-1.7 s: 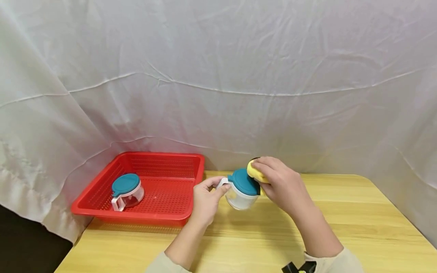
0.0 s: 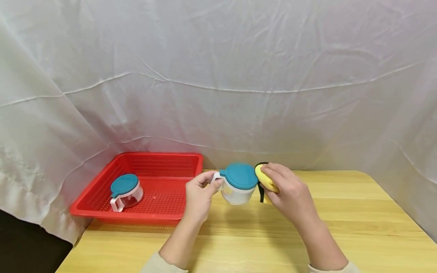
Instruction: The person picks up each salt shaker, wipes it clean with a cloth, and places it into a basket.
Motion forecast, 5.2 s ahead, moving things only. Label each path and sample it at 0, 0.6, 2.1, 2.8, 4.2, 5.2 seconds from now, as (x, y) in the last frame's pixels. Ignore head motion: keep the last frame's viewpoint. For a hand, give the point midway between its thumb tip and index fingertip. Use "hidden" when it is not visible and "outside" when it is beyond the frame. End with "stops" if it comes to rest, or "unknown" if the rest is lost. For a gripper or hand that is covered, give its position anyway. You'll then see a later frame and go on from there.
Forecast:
clear salt shaker with teal lid: (238, 184) (229, 175) (226, 170) (230, 170) stops
yellow cloth with black trim: (266, 178) (250, 188) (245, 191) (248, 190) (240, 198) (239, 202)
left hand: (223, 177) (214, 172) (211, 170) (216, 174) (218, 175) (222, 176)
right hand: (263, 178) (247, 188) (242, 193) (244, 190) (235, 198) (234, 200)

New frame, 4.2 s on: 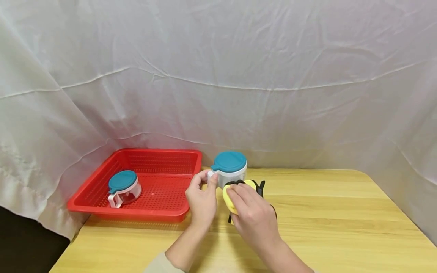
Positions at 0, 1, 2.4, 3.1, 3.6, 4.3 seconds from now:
yellow cloth with black trim: (238, 196) (238, 200) (241, 196) (241, 194) (245, 191) (252, 188)
right hand: (234, 196) (232, 198) (236, 195) (237, 193) (241, 190) (248, 183)

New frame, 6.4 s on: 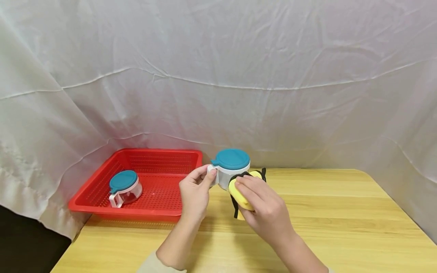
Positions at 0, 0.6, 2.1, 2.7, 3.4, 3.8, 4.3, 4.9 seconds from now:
clear salt shaker with teal lid: (232, 168) (231, 171) (230, 175) (228, 177) (224, 172) (228, 176) (232, 183) (228, 183)
yellow cloth with black trim: (244, 191) (259, 183) (259, 183) (259, 183) (250, 188) (259, 184) (261, 185) (254, 192)
left hand: (215, 168) (213, 166) (212, 167) (210, 165) (206, 163) (209, 165) stops
right hand: (239, 189) (253, 178) (253, 180) (252, 180) (245, 187) (251, 181) (254, 180) (248, 189)

